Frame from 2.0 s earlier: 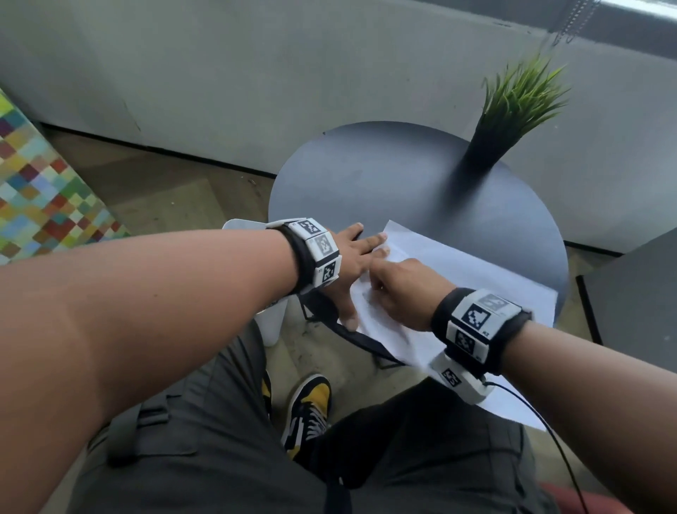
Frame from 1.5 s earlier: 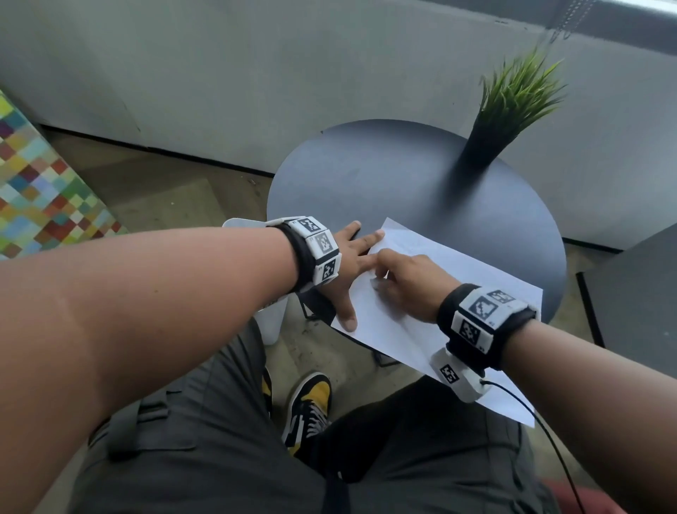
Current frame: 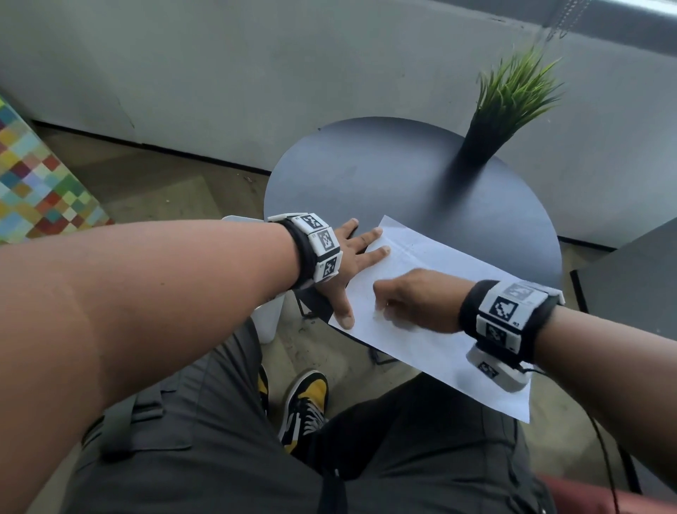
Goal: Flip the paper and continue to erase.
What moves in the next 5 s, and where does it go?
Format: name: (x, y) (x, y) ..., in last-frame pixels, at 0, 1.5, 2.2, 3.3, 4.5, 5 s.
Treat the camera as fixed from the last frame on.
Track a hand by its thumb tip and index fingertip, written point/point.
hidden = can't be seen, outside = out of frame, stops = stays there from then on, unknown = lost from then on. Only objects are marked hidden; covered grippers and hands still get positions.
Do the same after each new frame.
white sheet of paper: (444, 313) (431, 339) stops
left hand: (350, 325)/(384, 244) (370, 330)/(391, 248) (370, 330)/(388, 245) (368, 334)/(390, 247) stops
right hand: (391, 311)/(388, 310) (386, 273)/(388, 271) (388, 284)/(388, 282) (386, 306)/(383, 304) (404, 263)/(407, 263) (394, 298)/(392, 297)

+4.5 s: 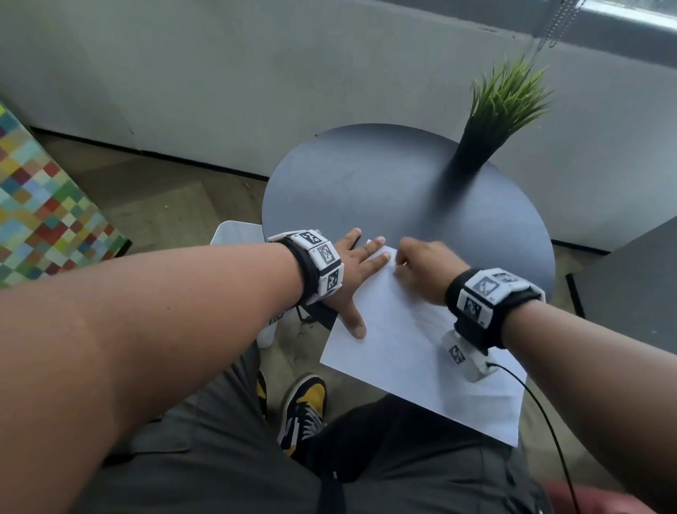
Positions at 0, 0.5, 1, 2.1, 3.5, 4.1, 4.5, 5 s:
white sheet of paper: (428, 339) (429, 341) (429, 340) (370, 308) (380, 290) (381, 288) (377, 298) (378, 300)
small white eraser: (398, 266) (404, 275) (411, 284) (420, 281) (407, 284) (409, 277) (411, 273) (451, 225)
left hand: (364, 336)/(387, 251) (363, 336)/(385, 251) (363, 337)/(386, 251) (393, 336)/(390, 262) (362, 341)/(374, 253) (362, 340)/(374, 253) (369, 316)/(369, 248) (352, 314)/(344, 244)
right hand: (400, 266)/(403, 266) (391, 300)/(388, 299) (413, 281)/(420, 281) (420, 277)/(425, 275) (410, 285)/(415, 283) (391, 310)/(392, 308) (412, 273)/(418, 270) (447, 233)/(447, 223)

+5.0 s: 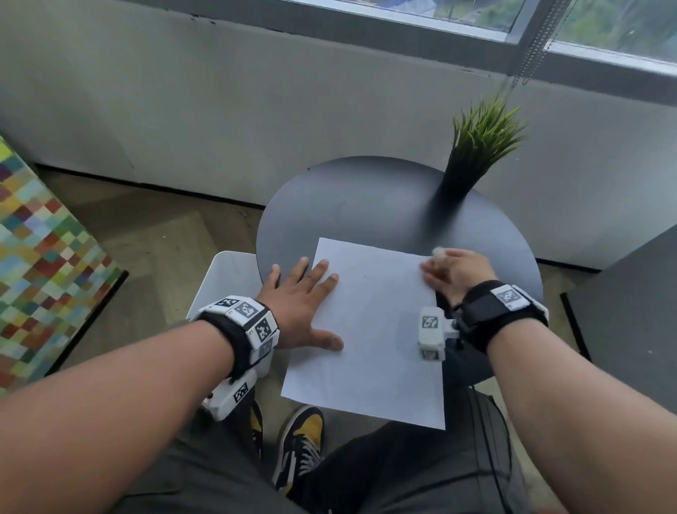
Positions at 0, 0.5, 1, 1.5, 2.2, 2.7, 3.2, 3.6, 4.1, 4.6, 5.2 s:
white sheet of paper: (370, 327) (369, 329) (371, 320) (379, 310) (381, 289) (380, 291) (380, 287) (378, 286) (378, 286) (377, 286) (373, 318)
small white eraser: (438, 252) (447, 241) (463, 254) (431, 297) (405, 309) (396, 322) (370, 360) hidden hidden hidden (431, 306)
left hand: (344, 343)/(335, 273) (344, 343)/(335, 273) (347, 333)/(337, 268) (340, 332)/(342, 280) (369, 354)/(380, 297) (366, 367)/(385, 296) (374, 364)/(384, 294) (377, 364)/(385, 292) (376, 365)/(384, 292) (373, 364)/(382, 291) (379, 339)/(364, 308)
right hand: (435, 260)/(434, 251) (440, 247)/(441, 239) (460, 250)/(465, 249) (428, 295)/(432, 297) (404, 306)/(410, 305) (399, 319)/(400, 315) (378, 358)/(385, 355) (395, 339)/(402, 337) (385, 327)/(387, 321) (376, 336)/(375, 325) (429, 304)/(438, 304)

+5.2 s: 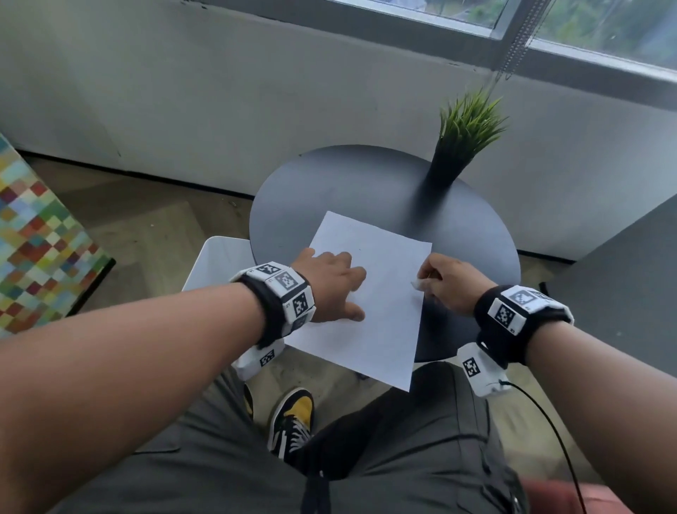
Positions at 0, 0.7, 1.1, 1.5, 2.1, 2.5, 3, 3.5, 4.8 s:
white sheet of paper: (362, 295) (373, 332) (377, 330) (378, 330) (378, 330) (380, 328) stops
small white eraser: (417, 284) (375, 268) (369, 265) (367, 268) (364, 271) (371, 272) (379, 272) hidden hidden
left hand: (367, 313)/(353, 286) (343, 321)/(344, 252) (347, 325)/(345, 254) (347, 325)/(346, 252) (349, 330)/(352, 252) (350, 331)/(367, 260) (351, 333)/(364, 254) (350, 333)/(367, 256) (349, 335)/(364, 259)
right hand: (415, 282)/(423, 282) (377, 266)/(380, 264) (373, 264)/(376, 263) (363, 269)/(363, 268) (372, 268)/(374, 268) (363, 286)/(364, 282) (381, 272)/(382, 271) (385, 275)/(389, 273) (443, 265)/(446, 265)

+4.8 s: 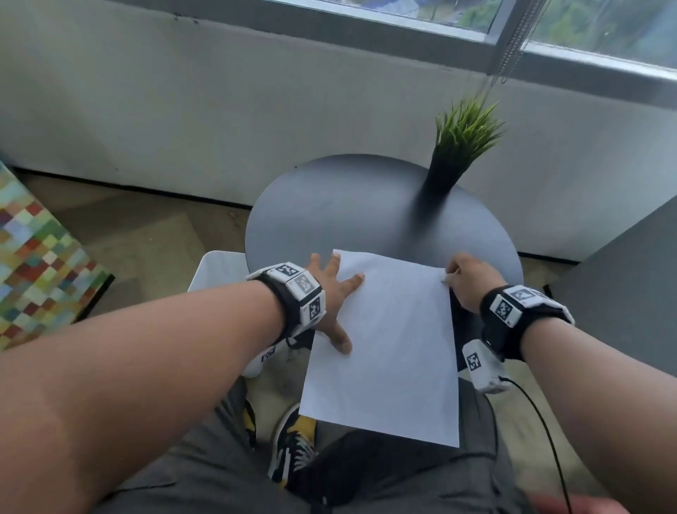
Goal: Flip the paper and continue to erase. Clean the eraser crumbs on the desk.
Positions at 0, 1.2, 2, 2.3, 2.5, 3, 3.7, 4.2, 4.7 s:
white sheet of paper: (386, 343) (391, 214) (378, 197) (382, 183) (376, 171) (368, 189) (369, 182) stops
small white eraser: hidden (484, 279) hidden hidden hidden (471, 283) (459, 226) stops
left hand: (351, 353)/(364, 272) (339, 168)/(334, 182) (325, 188)/(309, 190) (340, 231)/(332, 195) (337, 255)/(347, 204) (339, 234)/(339, 208) (381, 229)/(387, 201) (393, 249)/(398, 225) (374, 262)/(375, 232)
right hand: (445, 275)/(448, 275) (483, 203)/(484, 214) (461, 215)/(456, 226) (430, 215)/(434, 210) (405, 217)/(405, 215) (465, 294)/(454, 281) (456, 243)/(475, 234) (406, 291)/(412, 260) (387, 297)/(391, 260)

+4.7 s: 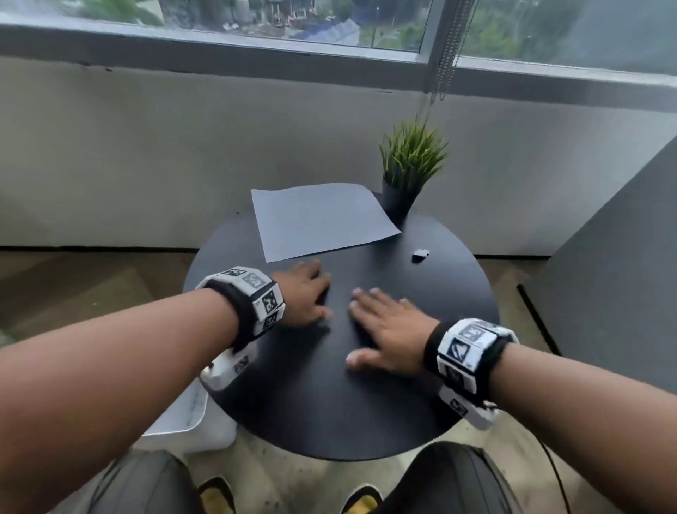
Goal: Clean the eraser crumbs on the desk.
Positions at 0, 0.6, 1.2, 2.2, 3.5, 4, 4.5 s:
white plastic waste bin: (188, 419) (188, 419) (188, 419) (183, 379) (192, 420) (204, 428) (194, 424)
left hand: (332, 315)/(330, 278) (325, 291)/(321, 270) (317, 393)/(325, 352) (143, 367)/(122, 378) (133, 437)/(133, 429) (142, 467)/(141, 467) (129, 461)/(124, 477)
right hand: (350, 359)/(351, 308) (352, 273)/(350, 254) (360, 357)/(369, 303) (412, 307)/(442, 288) (380, 359)/(413, 334) unknown

